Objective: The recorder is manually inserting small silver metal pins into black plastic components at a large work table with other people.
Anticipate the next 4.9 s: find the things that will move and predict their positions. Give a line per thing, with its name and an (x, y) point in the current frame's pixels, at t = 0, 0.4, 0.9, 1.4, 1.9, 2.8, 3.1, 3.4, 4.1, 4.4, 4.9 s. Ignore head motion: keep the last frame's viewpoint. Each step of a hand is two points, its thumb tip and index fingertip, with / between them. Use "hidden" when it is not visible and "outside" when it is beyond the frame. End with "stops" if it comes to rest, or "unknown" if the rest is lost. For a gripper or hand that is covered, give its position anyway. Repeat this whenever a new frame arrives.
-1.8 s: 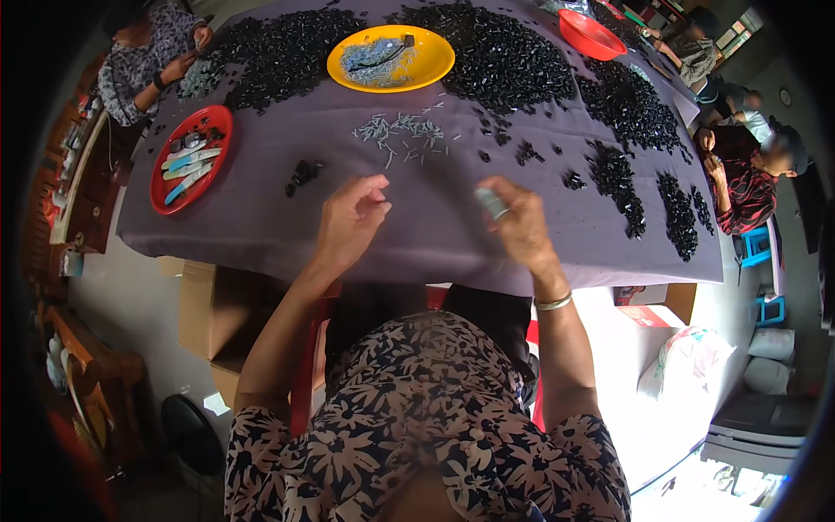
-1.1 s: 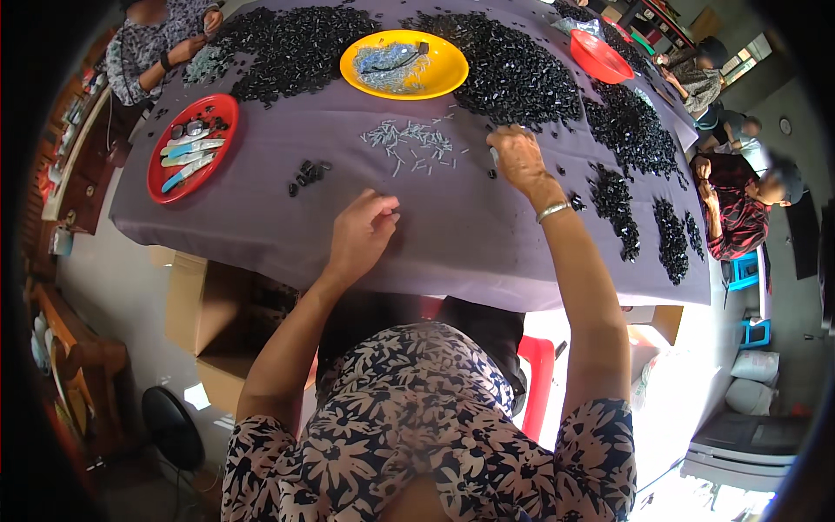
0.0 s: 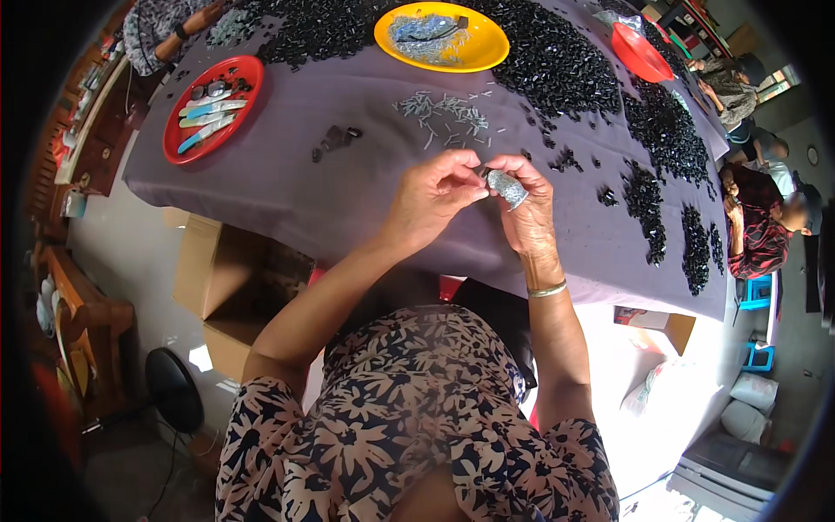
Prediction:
small black plastic component: (483, 172) (468, 177) (457, 179) (447, 160) (445, 163) (443, 168) (440, 174) hidden hidden hidden (448, 190)
left hand: (479, 193)/(480, 162) (467, 191)/(469, 170) (453, 182)/(456, 166) (408, 150)/(414, 140) (410, 151)/(416, 141) (441, 181)/(438, 162) (440, 184)/(438, 168) (438, 182)/(438, 164) (431, 181)/(439, 162) (436, 188)/(438, 176) (444, 191)/(445, 181)
right hand: (492, 177)/(490, 165) (476, 186)/(473, 172) (465, 189)/(464, 179) (510, 176)/(508, 166) (456, 164)/(454, 157) (450, 177)/(448, 170) (449, 180)/(445, 171) (445, 180)/(444, 171) (443, 181)/(444, 170) (448, 181)/(449, 174) (623, 162)/(597, 181)

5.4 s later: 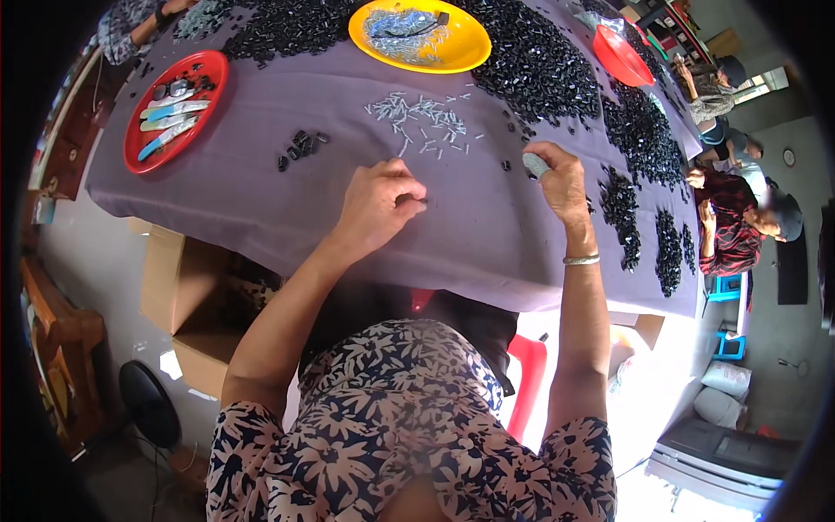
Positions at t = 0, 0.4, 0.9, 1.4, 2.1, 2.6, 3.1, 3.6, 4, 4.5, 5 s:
right hand: (527, 161)/(525, 152) (494, 134)/(484, 123) (519, 153)/(520, 144) (501, 145)/(493, 132) (467, 164)/(466, 155) (439, 194)/(436, 188) (440, 194)/(433, 187) (448, 195)/(443, 185) (443, 198)/(438, 189) (444, 199)/(438, 192) (509, 172)/(504, 163)

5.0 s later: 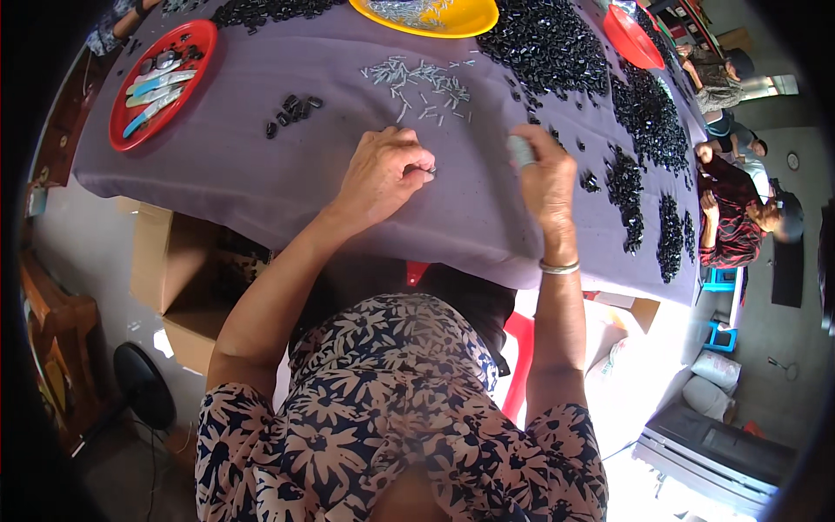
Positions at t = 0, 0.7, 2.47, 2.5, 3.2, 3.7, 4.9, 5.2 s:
small black plastic component: (431, 170) (435, 168) (432, 167) (433, 168) (431, 167) hidden hidden (302, 107)
small black plastic component: hidden (485, 151) (451, 161) (449, 162) (435, 166) hidden hidden (309, 103)
left hand: (427, 176)/(424, 170) (428, 174)/(428, 170) (426, 174)/(427, 166) (426, 174)/(428, 166) (424, 173)/(427, 168) (435, 178)/(441, 138) (380, 157)/(384, 142) (307, 116)/(307, 98)
right hand: (514, 143)/(509, 133) (485, 157)/(488, 146) (456, 166)/(457, 152) (454, 166)/(454, 153) (439, 172)/(438, 159) (438, 175)/(440, 168) (515, 185)/(515, 175) (553, 158)/(555, 146)

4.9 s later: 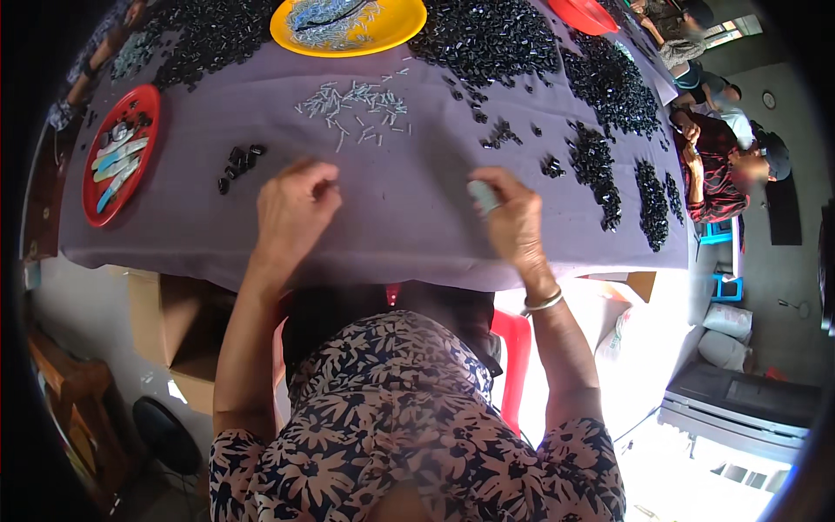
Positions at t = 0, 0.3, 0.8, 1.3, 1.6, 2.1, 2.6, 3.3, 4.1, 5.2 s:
left hand: (330, 188)/(331, 173) (255, 163)/(252, 146) (395, 209)/(394, 186) (389, 207)/(384, 186) (383, 206)/(384, 196) (379, 207)/(382, 201) (388, 200)/(386, 196) stops
right hand: (471, 187)/(470, 176) (508, 150)/(508, 137) (479, 157)/(479, 153) (403, 185)/(397, 187) (431, 121)/(424, 123) (424, 121)/(423, 126) (427, 158)/(425, 157) (389, 191)/(391, 186) (403, 186)/(404, 183) (401, 185)/(388, 163)

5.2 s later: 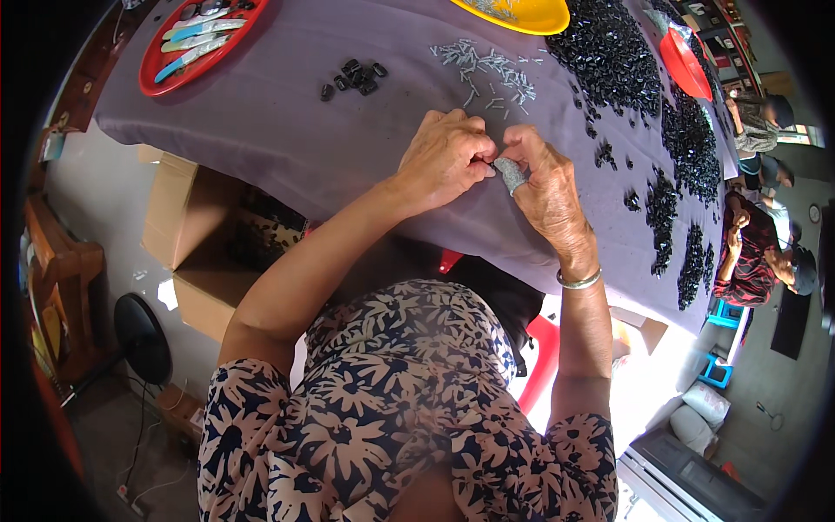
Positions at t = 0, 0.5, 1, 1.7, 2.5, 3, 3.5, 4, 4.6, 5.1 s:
small black plastic component: hidden hidden hidden hidden hidden (532, 163) (509, 165) (509, 162) (503, 163) (496, 168)
left hand: (486, 171)/(485, 162) (481, 166)/(474, 155) (468, 160)/(468, 151) (476, 170)/(482, 164) (484, 173)/(488, 167) stops
right hand: (507, 163)/(507, 138) (491, 160)/(479, 139) (485, 163)/(488, 156) (616, 165)/(614, 151) (611, 164)/(607, 151) (530, 173)/(535, 151) (514, 173)/(513, 155) (513, 170)/(512, 157) (519, 171)/(516, 153) (529, 178)/(501, 159)

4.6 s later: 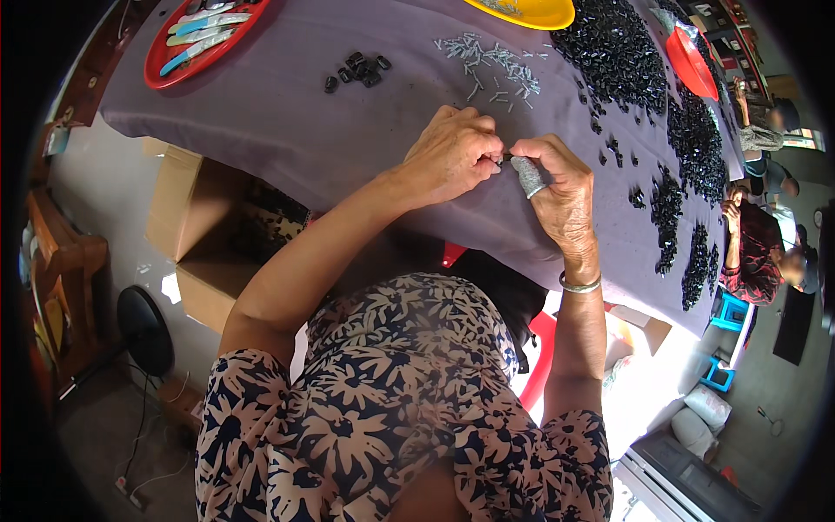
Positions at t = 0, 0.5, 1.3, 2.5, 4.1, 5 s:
small black plastic component: (498, 161) (496, 160) (502, 167) hidden (374, 86) hidden
small black plastic component: (508, 157) (500, 162) (508, 166) hidden (380, 86) hidden
right hand: (524, 165)/(520, 146) (533, 172)/(505, 152) (529, 177)/(514, 157) (501, 185)/(501, 181) (635, 228)/(640, 217) (625, 167)/(625, 158)

